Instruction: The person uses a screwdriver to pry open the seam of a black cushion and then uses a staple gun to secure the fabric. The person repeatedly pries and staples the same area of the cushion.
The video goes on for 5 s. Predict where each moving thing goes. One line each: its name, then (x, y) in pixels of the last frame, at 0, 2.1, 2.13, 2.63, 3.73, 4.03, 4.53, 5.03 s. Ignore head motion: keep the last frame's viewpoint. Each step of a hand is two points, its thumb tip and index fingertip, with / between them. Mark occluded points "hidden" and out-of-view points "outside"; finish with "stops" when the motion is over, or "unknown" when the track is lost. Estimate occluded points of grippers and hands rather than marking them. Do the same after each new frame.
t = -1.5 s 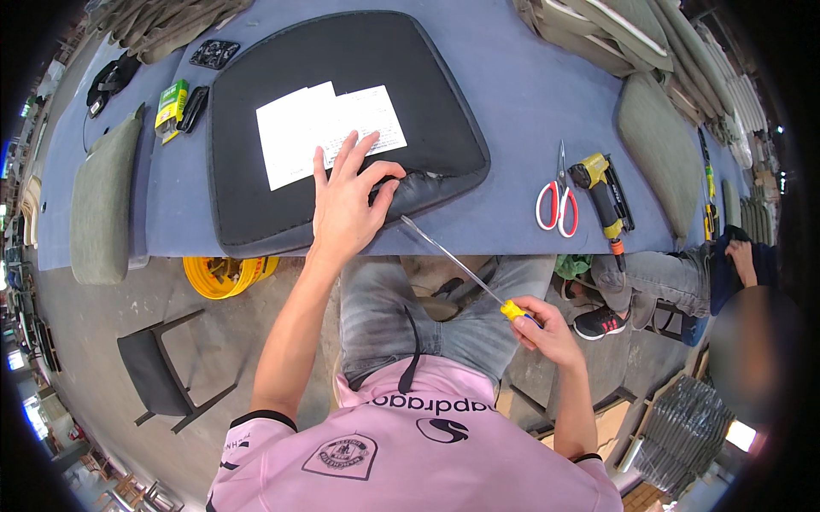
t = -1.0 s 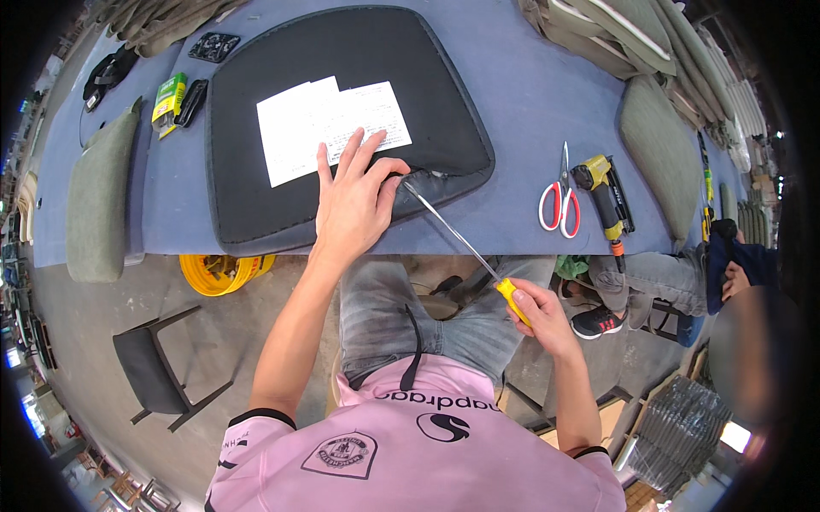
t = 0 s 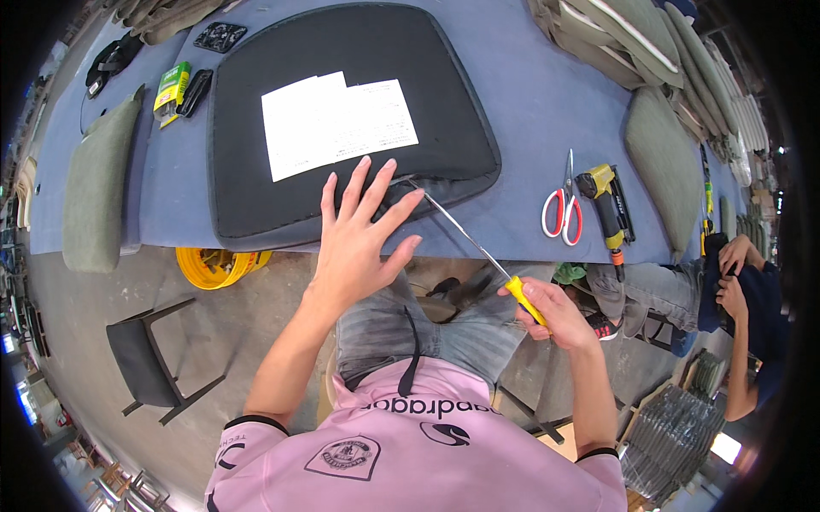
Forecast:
black seat cushion: (352, 120) (357, 125) (357, 125) (356, 121) (361, 123) (361, 124) (367, 124) (380, 126)
yellow-handled screwdriver: (515, 285) (493, 310) (494, 309) (533, 272) (536, 331) (556, 321) (570, 307) (576, 290)
left hand: (407, 239)/(416, 202) (427, 223)/(424, 219) (433, 239)/(430, 232) (424, 219)/(445, 180) (395, 213)/(384, 185) (427, 190)/(416, 173) (434, 186)/(434, 175) (436, 204)/(444, 188)
right hand: (524, 285)/(502, 295) (495, 314)/(477, 323) (495, 314)/(476, 324) (533, 280)/(532, 282) (537, 338)/(535, 325) (561, 329)/(557, 317) (573, 317)/(568, 299) (579, 298)/(576, 282)

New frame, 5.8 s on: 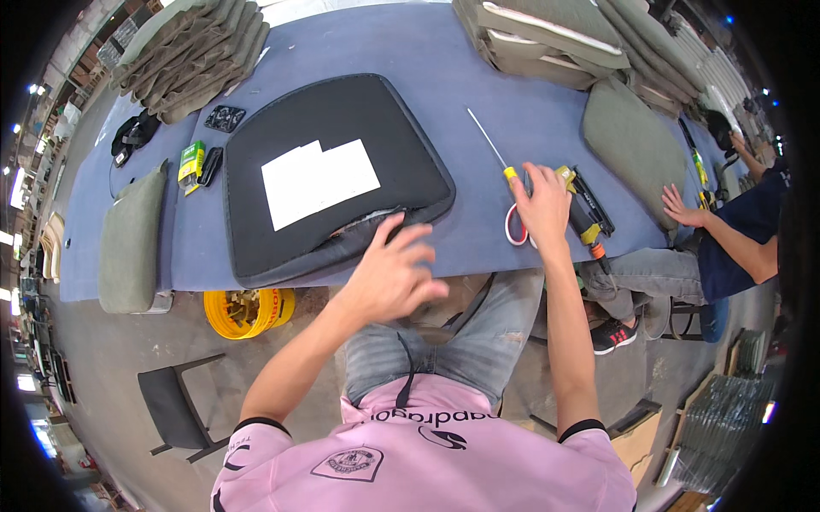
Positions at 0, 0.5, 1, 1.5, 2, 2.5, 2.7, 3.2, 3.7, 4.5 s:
black seat cushion: (333, 177) (324, 170) (314, 146) (387, 309) (377, 287) (373, 287) (373, 283) (372, 278) outside (301, 197)
left hand: (429, 284)/(429, 268) (233, 269)/(236, 228) (127, 180)/(141, 166) (254, 242)/(247, 248) (373, 215)/(353, 181) (424, 181)/(401, 168) (371, 179)/(366, 165) (262, 213)/(256, 223) (116, 43)/(122, 30) (386, 333)/(395, 320)
right hand: (516, 180)/(528, 166) (462, 197)/(430, 160) outside (466, 180)/(476, 186) (452, 229)/(459, 196) (442, 211)/(452, 179) (411, 267)/(408, 223) (516, 339)/(487, 334) unknown

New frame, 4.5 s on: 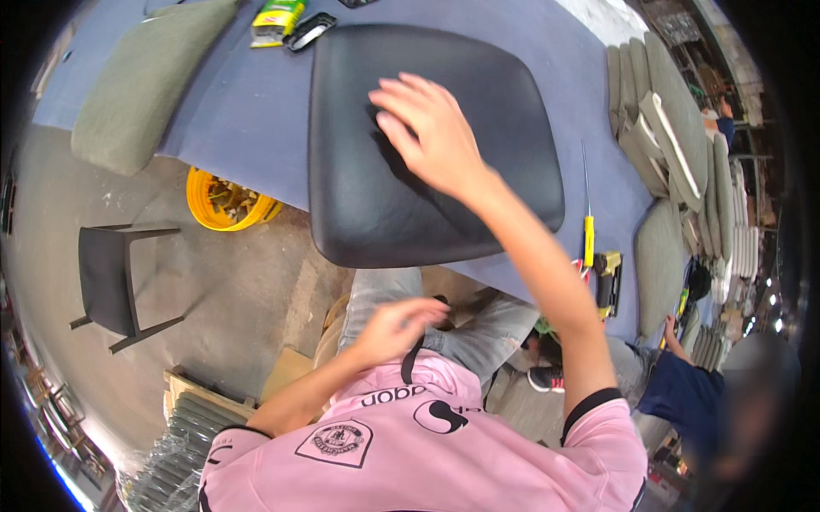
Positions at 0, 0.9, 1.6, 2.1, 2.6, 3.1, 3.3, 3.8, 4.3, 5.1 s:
black seat cushion: (429, 147) (417, 157) (417, 171) (437, 163) (603, 153) (600, 115) (596, 132) (576, 108) (536, 85) (546, 131)
left hand: (426, 321)/(439, 311) (335, 232)/(314, 197) (337, 238)/(330, 207) (364, 272)/(364, 230) (480, 208)/(432, 70) (464, 108)/outside (452, 141)/(396, 5) (539, 141)/outside unknown
right hand: (382, 120)/(378, 94) (384, 153)/(432, 90) (402, 139)/(433, 76) (483, 227)/(496, 199) (547, 271)/(544, 264) (568, 263)/(565, 254) (638, 249)/(685, 244) (598, 150)/(663, 127) (607, 147)/(669, 129) (605, 183)/(661, 156)

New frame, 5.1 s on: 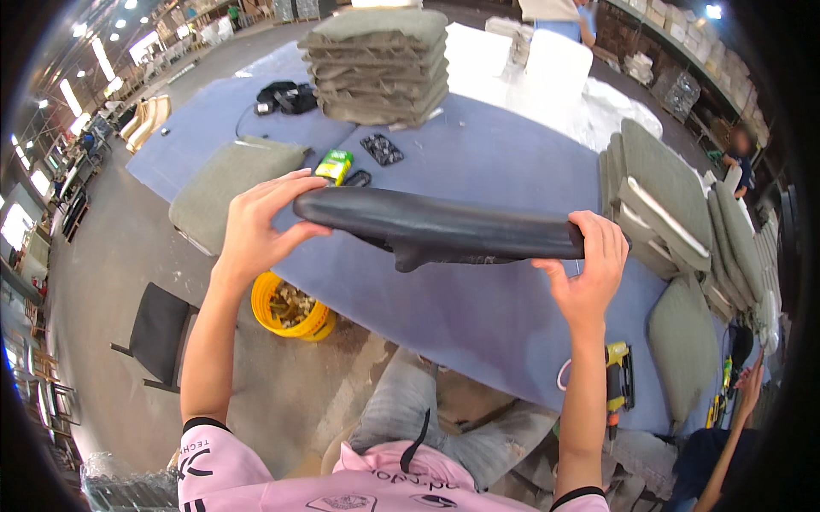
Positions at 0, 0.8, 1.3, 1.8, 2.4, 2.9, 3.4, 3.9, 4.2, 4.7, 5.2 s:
black seat cushion: (451, 228) (434, 290) (433, 292) (440, 284) (460, 270) (445, 192) (487, 177) (463, 217) (440, 192) (511, 188) (497, 193)
left hand: (329, 230)/(316, 181) (422, 389)/(418, 328) (414, 385)/(420, 337) (414, 379)/(420, 331) (374, 333)/(360, 284) (354, 227)/(324, 182) (431, 234)/(390, 186) (419, 266)/(389, 212) (368, 219)/(335, 179) (420, 164)/(390, 129) (411, 186)/(393, 126)
right hand: (524, 256)/(574, 219) (434, 384)/(430, 337) (430, 383)/(426, 337) (429, 381)/(425, 334) (538, 350)/(538, 340) (534, 351)/(531, 347) (503, 342)/(526, 297) (469, 315)/(474, 285) (559, 197)/(547, 191) (597, 237)/(640, 211) (594, 230)/(618, 204)

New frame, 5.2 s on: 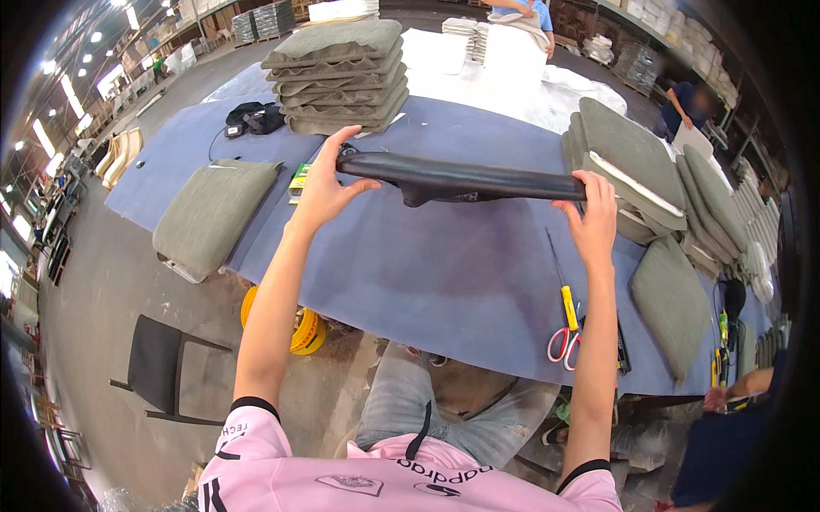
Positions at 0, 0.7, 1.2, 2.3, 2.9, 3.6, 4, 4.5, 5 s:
black seat cushion: (459, 179) (467, 188) (476, 196) (411, 150) (442, 167) (461, 164) (477, 160) (494, 166) (482, 145)
left hand: (378, 184)/(355, 130) (375, 194)/(397, 155) (387, 209)/(419, 171) (388, 259)/(354, 213) (390, 253)/(401, 212) (512, 185)/(537, 136) (517, 170)/(540, 111) (530, 134)/(533, 61) (521, 107)/(528, 56)
right hand: (557, 202)/(577, 174) (563, 207)/(581, 177) (556, 212)/(575, 180) (511, 79)/(470, 80) (547, 215)/(552, 192) (563, 189)/(556, 179) (568, 170)/(561, 165) (555, 131)/(572, 70) (539, 108)/(545, 61)

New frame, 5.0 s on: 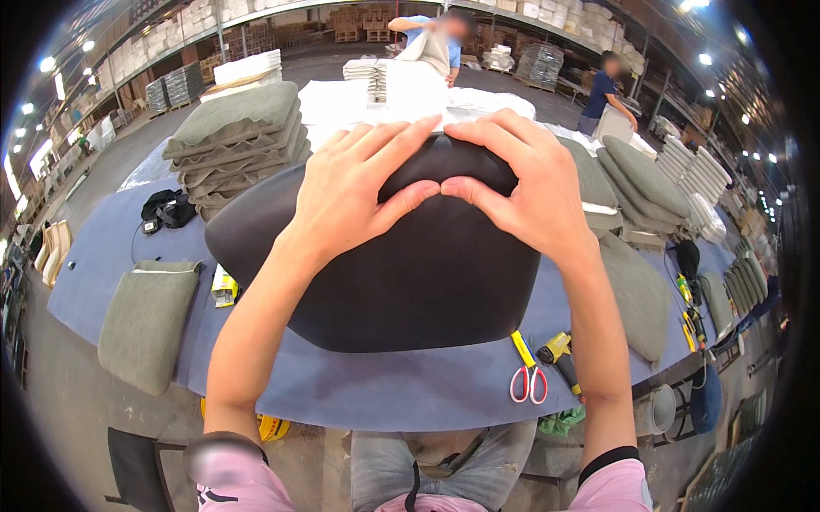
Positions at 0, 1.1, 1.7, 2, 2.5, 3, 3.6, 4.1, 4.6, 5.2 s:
black seat cushion: (391, 250) (401, 307) (436, 368) (384, 347) (389, 354) (391, 354) (400, 353) stops
yellow and black staple gun: (564, 364) (564, 364) (564, 364) (564, 364) (564, 364) (564, 364) (564, 364) (569, 365) (522, 425) (476, 424)
left hand: (429, 189)/(429, 125) (425, 291)/(425, 216) (395, 400)/(375, 372) (385, 440)/(385, 401) (435, 384)/(429, 379) (414, 407)/(410, 399) (418, 415)/(415, 405) (441, 400)/(431, 385) (443, 390)/(436, 386) (441, 395)/(435, 392)
right hand: (449, 188)/(450, 129) (466, 299)/(470, 208) (613, 353)/(544, 346) (528, 347)/(526, 342) (519, 368)/(531, 349) (559, 373)/(569, 347) (559, 372)/(570, 344) (558, 369)/(570, 341) (496, 449)/(503, 431) (459, 457)/(467, 432)

